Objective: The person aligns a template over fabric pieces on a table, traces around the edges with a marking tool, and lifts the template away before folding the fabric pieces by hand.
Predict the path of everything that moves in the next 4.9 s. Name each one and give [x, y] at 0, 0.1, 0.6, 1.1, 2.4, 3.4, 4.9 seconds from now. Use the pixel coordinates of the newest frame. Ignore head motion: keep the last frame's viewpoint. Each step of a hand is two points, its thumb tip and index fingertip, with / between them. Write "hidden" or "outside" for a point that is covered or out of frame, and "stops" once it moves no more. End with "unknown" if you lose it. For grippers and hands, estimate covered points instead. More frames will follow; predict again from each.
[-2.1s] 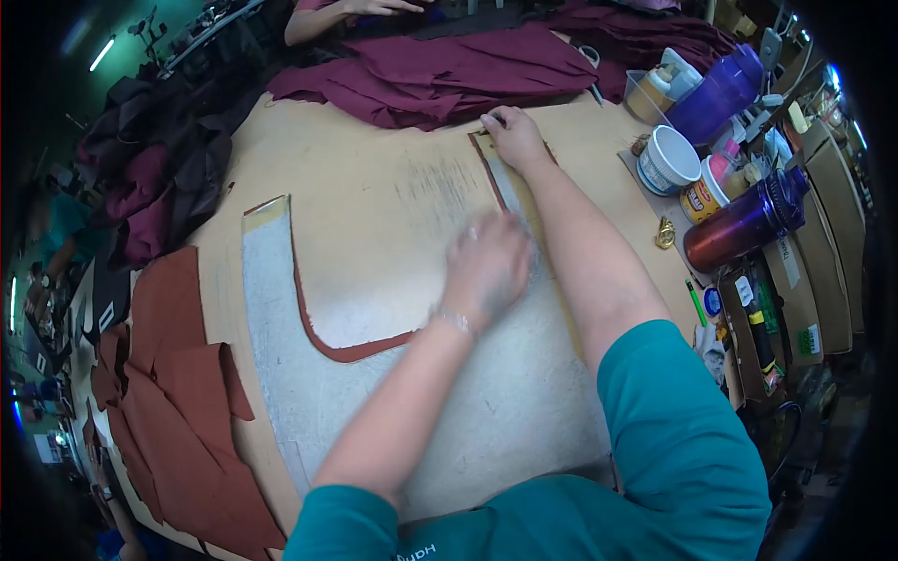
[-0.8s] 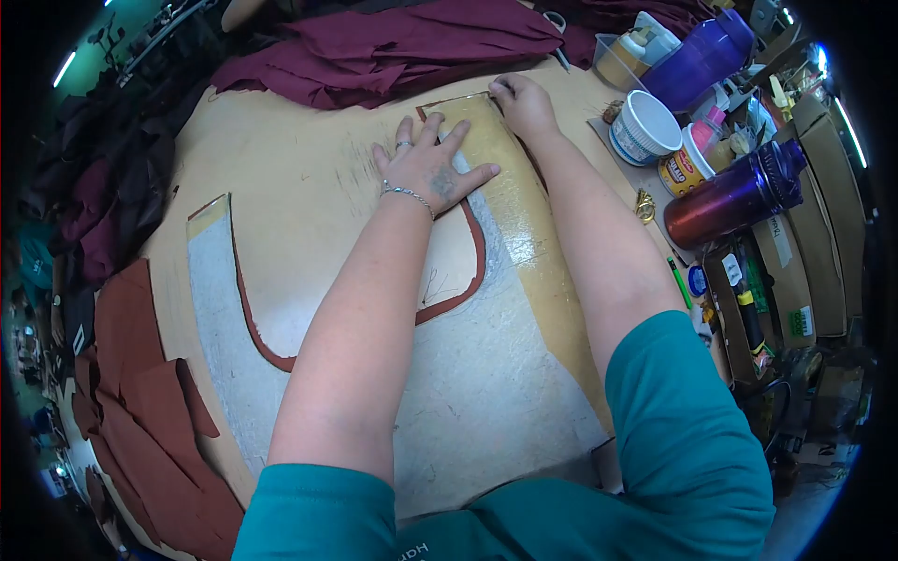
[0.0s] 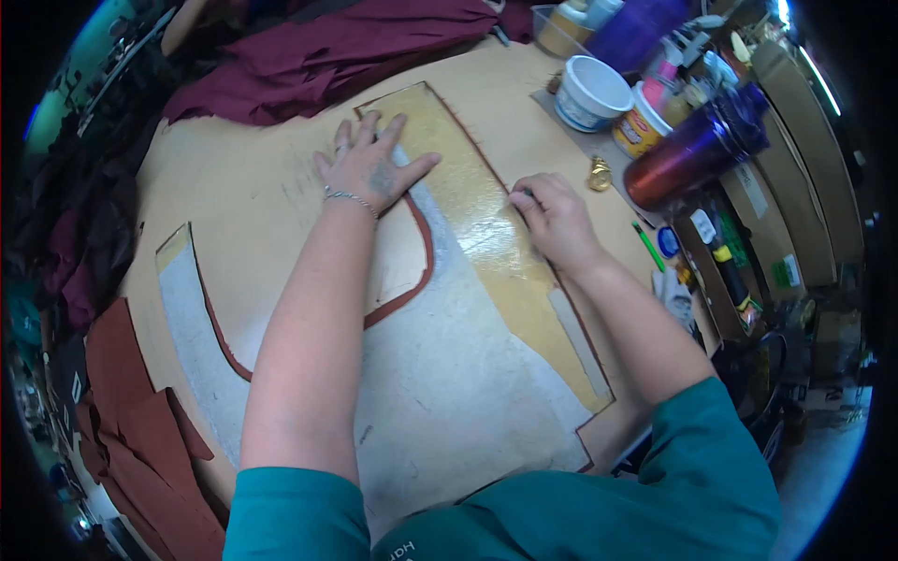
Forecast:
small marking tool: [514, 195] [537, 197] [520, 141] [595, 219] [548, 176] [689, 433] [661, 532]
right hand: [510, 193]/[515, 186] [517, 201]/[522, 194] [487, 153]/[492, 151] [530, 221]/[535, 216] [495, 164]/[498, 164] [601, 348]/[603, 339] [588, 433]/[593, 425]

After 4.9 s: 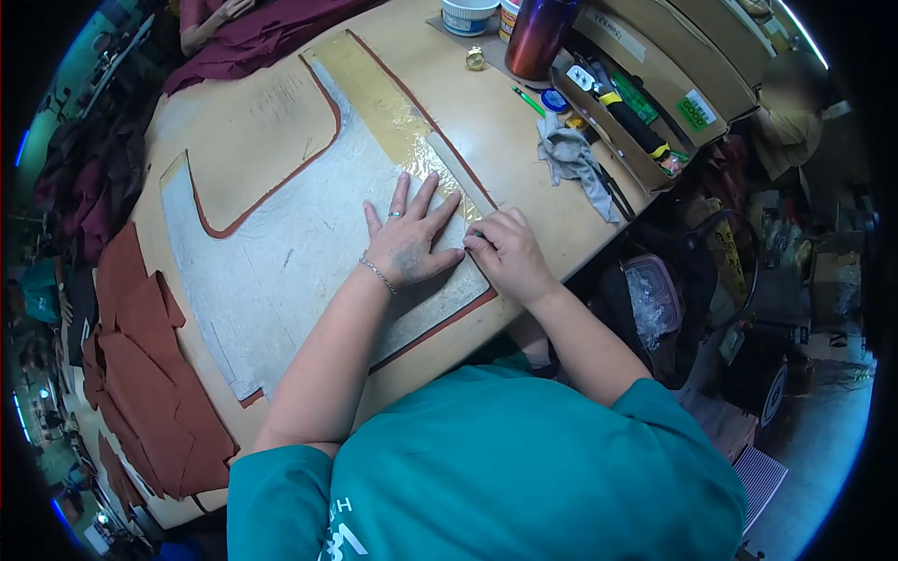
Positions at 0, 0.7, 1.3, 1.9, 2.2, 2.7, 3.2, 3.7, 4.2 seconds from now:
grey U-shaped template with yellow tape: [330, 245] [330, 245] [327, 268] [309, 295] [308, 292] [307, 301] [304, 299] [309, 296] [271, 347]
small marking tool: [470, 236] [489, 224] [504, 214] [504, 214] [489, 197] [527, 150] stops
rust-brown U-shaped fabric piece: [281, 187] [281, 187] [281, 187] [281, 187] [281, 187] [281, 187] [429, 160] [426, 153] [403, 197]
left hand: [458, 258]/[454, 196] [386, 257]/[373, 212] [216, 353]/[212, 354] [200, 391]/[195, 378] [201, 391]/[196, 378] [199, 390]/[196, 378] [189, 375]/[200, 372] [202, 372]/[197, 368] [178, 421]/[166, 410]
right hand: [470, 242]/[474, 234] [537, 175]/[544, 174] [455, 185]/[474, 171] [436, 244]/[440, 217] [485, 196]/[488, 182] [521, 170]/[527, 158] [454, 208]/[472, 168] [453, 211]/[478, 164] [454, 211]/[479, 162]

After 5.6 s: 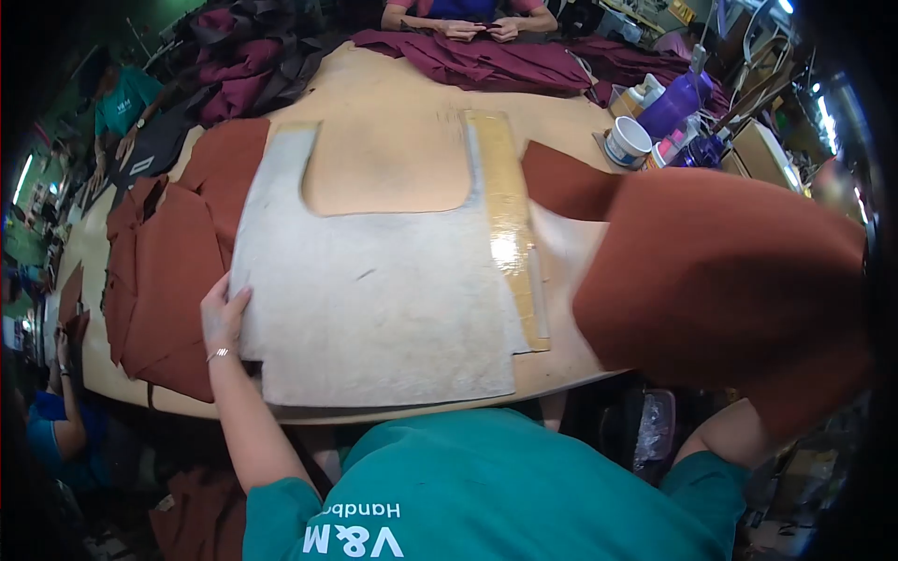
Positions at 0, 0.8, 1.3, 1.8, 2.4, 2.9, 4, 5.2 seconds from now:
grey U-shaped template with yellow tape: [386, 295] [412, 265] stops
rust-brown U-shaped fabric piece: [716, 273] [595, 82] [492, 249] [504, 262] [485, 241] [477, 239] [458, 319] [407, 353]
left hand: [247, 290]/[239, 271] [408, 189]/[448, 158] [349, 227]/[346, 230] [313, 186]/[309, 188] [339, 223]/[326, 226] [345, 247]/[337, 255] [265, 337]/[268, 318] [298, 411]/[297, 373]
right hand: [836, 255]/[834, 241] [812, 131]/[806, 114] [625, 288]/[633, 275] [632, 279]/[639, 266] [604, 290]/[611, 274] [608, 285]/[610, 276] [581, 341]/[589, 311] [594, 307]/[594, 294]

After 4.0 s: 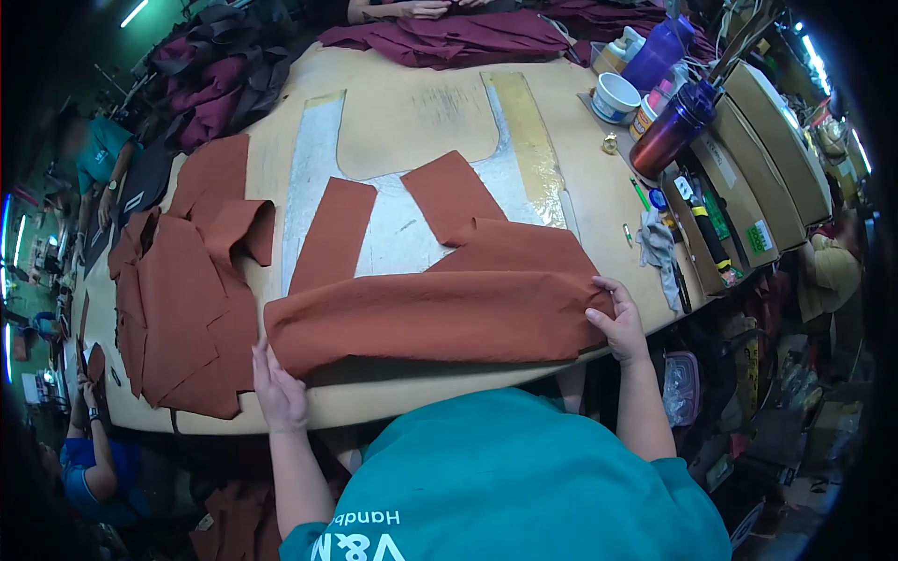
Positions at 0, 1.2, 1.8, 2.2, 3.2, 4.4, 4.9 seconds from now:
rust-brown U-shaped fabric piece: [449, 309] [393, 352] [87, 427] [113, 454] [214, 526] [256, 553] [252, 540]
left hand: [267, 350]/[269, 330] [305, 419]/[302, 381] [138, 494]/[135, 490] [235, 490]/[228, 482] [239, 480]/[236, 464] outside [207, 541]/[196, 558]
right hand: [588, 314]/[594, 280] [599, 275]/[598, 262] [589, 246]/[593, 240] [591, 245]/[592, 240] [594, 239]/[599, 235] [613, 225]/[618, 216] [603, 241]/[605, 228]

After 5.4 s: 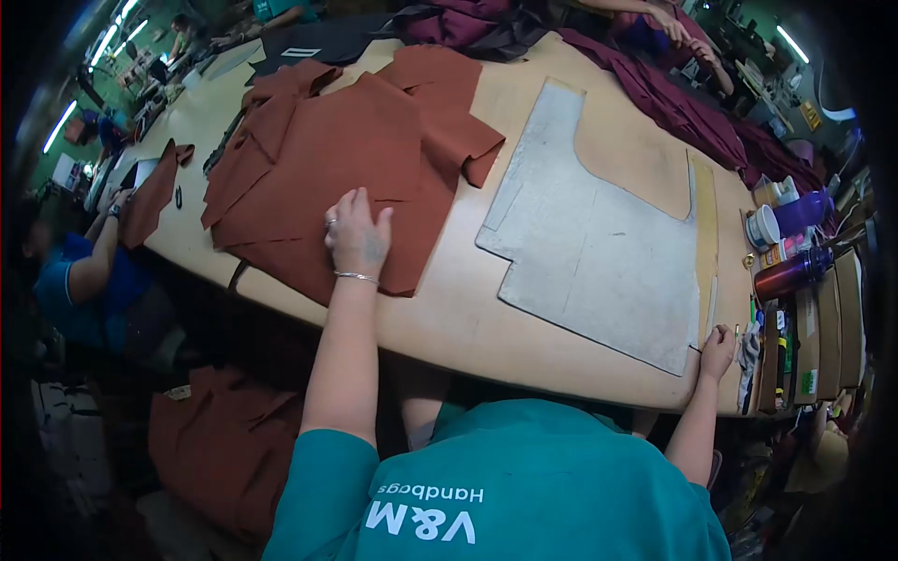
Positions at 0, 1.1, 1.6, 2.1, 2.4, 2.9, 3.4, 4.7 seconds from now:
rust-brown U-shaped fabric piece: [330, 175] [576, 326] [599, 338] [593, 340] [614, 371] [730, 126] [599, 281] [592, 295]
left hand: [387, 213]/[363, 190] [499, 378]/[464, 368] [508, 381]/[519, 352] [494, 378]/[499, 360] [472, 317]/[470, 312] outside [502, 272]/[491, 250] [576, 106]/[573, 106]
right hand: [717, 330]/[719, 327] [671, 389]/[670, 356] [709, 398]/[693, 376] [712, 397]/[709, 366] [757, 390]/[761, 366] [837, 225]/[834, 212] [701, 331]/[702, 322] [647, 324]/[662, 297]

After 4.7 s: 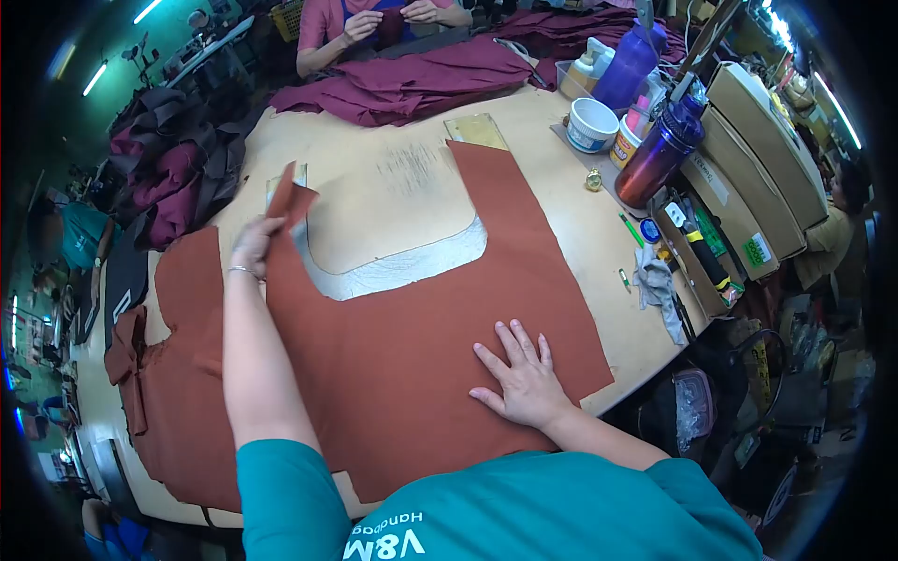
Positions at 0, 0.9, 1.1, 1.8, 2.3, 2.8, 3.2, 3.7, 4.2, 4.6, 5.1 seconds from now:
rust-brown U-shaped fabric piece: [428, 372] [428, 375] [428, 375] [428, 375] [424, 373] [420, 382] [440, 376] [439, 366] [437, 361] [433, 370] [453, 378]
left hand: [280, 220]/[282, 217] [234, 321]/[208, 300] [239, 332]/[230, 315] [277, 290]/[259, 305] [265, 260]/[254, 264] [271, 231]/[253, 224] [367, 350]/[322, 317] [334, 263]/[308, 234] [300, 232]/[283, 215] [317, 427]/[277, 412] [339, 441]/[305, 431]

